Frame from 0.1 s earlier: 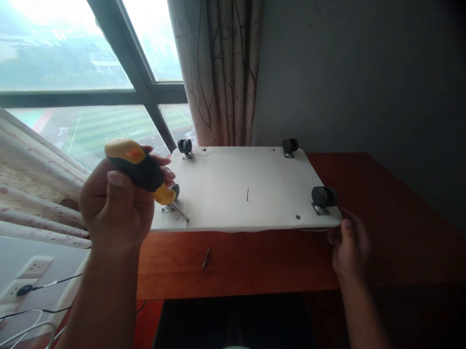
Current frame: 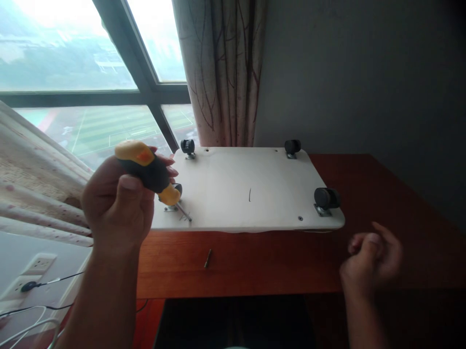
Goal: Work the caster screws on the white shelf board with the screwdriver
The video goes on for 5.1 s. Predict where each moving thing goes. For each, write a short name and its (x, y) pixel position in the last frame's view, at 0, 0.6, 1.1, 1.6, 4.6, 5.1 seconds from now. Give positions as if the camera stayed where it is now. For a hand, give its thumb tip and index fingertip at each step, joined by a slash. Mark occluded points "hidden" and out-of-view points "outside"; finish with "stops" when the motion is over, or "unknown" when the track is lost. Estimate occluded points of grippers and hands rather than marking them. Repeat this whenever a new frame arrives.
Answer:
yellow and black screwdriver: (155, 176) (135, 171) (133, 106) (167, 93) (190, 103) (190, 103)
metal screw: (208, 259) (200, 215) (194, 184) (202, 147) (205, 142) (205, 143)
left hand: (134, 176)/(151, 151) (113, 165)/(125, 142) (138, 98)/(118, 76) (176, 92)/(155, 70) (193, 99)/(190, 77) (192, 101)/(194, 78)
right hand: (366, 233)/(368, 222) (208, 270)/(207, 275) (212, 190)/(202, 189) (208, 146)/(203, 146) (349, 208)/(340, 202) (346, 211)/(340, 204)

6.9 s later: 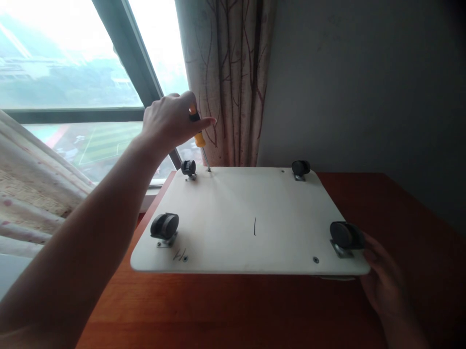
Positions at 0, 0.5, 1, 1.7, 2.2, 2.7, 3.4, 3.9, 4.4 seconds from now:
left hand: (209, 125)/(197, 112) (211, 118)/(200, 107) (213, 119)/(198, 108) (209, 120)/(197, 107) (214, 114)/(194, 115) (213, 115)/(193, 113) (208, 124)/(199, 104) stops

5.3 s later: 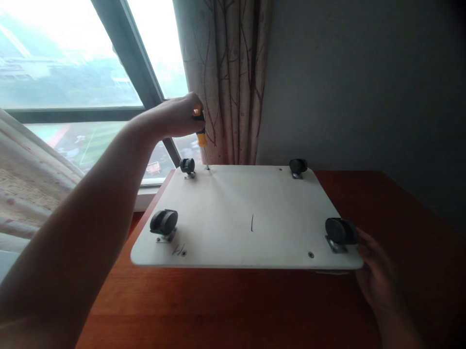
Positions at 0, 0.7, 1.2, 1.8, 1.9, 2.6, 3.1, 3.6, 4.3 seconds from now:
yellow and black screwdriver: (199, 126) (194, 130) (197, 130) (195, 130) (196, 129) (195, 127) (195, 127) (194, 128) (188, 117)
left hand: (207, 125)/(201, 112) (208, 116)/(189, 118) (210, 119)/(195, 117) (207, 119)/(190, 116) (207, 119)/(193, 114) (206, 122)/(191, 103) (205, 120)/(182, 114) (197, 116)/(173, 112) (194, 117)/(184, 100)
right hand: (358, 243)/(352, 230) (357, 243)/(351, 230) (358, 243)/(350, 230) (358, 242)/(352, 230) (358, 242)/(352, 230) (357, 243)/(351, 230) (358, 243)/(352, 231) (358, 243)/(352, 231) (366, 241)/(362, 228)

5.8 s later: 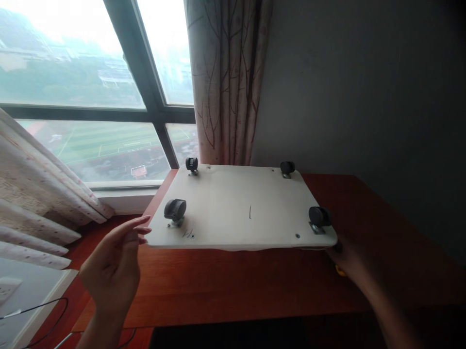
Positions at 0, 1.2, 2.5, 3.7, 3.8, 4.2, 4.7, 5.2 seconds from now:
yellow and black screwdriver: (340, 264) (332, 259) (332, 259) (332, 259) (332, 259) (332, 259) (346, 218) (265, 198)
left hand: (143, 232)/(145, 218) (167, 198)/(169, 198) unknown
right hand: (325, 243)/(329, 246) (328, 212)/(324, 212) (329, 206)/(314, 196) (313, 207)/(302, 192) (316, 209)/(308, 192) (330, 238)/(330, 228) (336, 216)/(337, 207) (265, 206)/(258, 198)

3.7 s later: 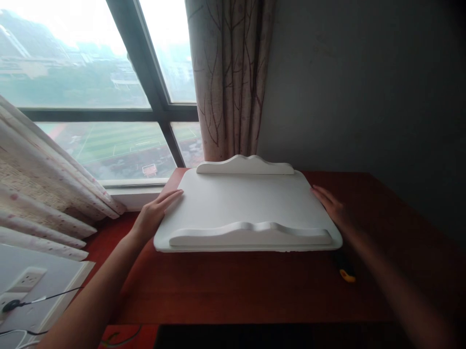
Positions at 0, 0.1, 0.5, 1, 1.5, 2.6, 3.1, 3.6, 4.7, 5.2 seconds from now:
yellow and black screwdriver: (341, 263) (341, 263) (341, 263) (359, 221) (268, 197) (341, 189) stops
white shelf board with casters: (247, 206) (247, 206) (247, 206) (247, 206) (247, 206) (281, 197) (311, 190) (317, 190) stops
left hand: (171, 207)/(182, 195) (170, 206)/(181, 197) (166, 222)/(165, 210) (167, 224)/(170, 211) (165, 223)/(168, 213) (208, 213)/(211, 201) (245, 202)/(244, 192) (257, 203)/(252, 193) (244, 237)/(240, 247) (248, 230)/(248, 224)
right hand: (322, 206)/(310, 191) (325, 209)/(317, 191) (340, 240)/(340, 229) (347, 217)/(348, 207) (269, 206)/(262, 197) (360, 221)/(359, 212) (393, 219)/(388, 208) (399, 218)/(390, 206) (244, 236)/(250, 251) (244, 236)/(250, 253)

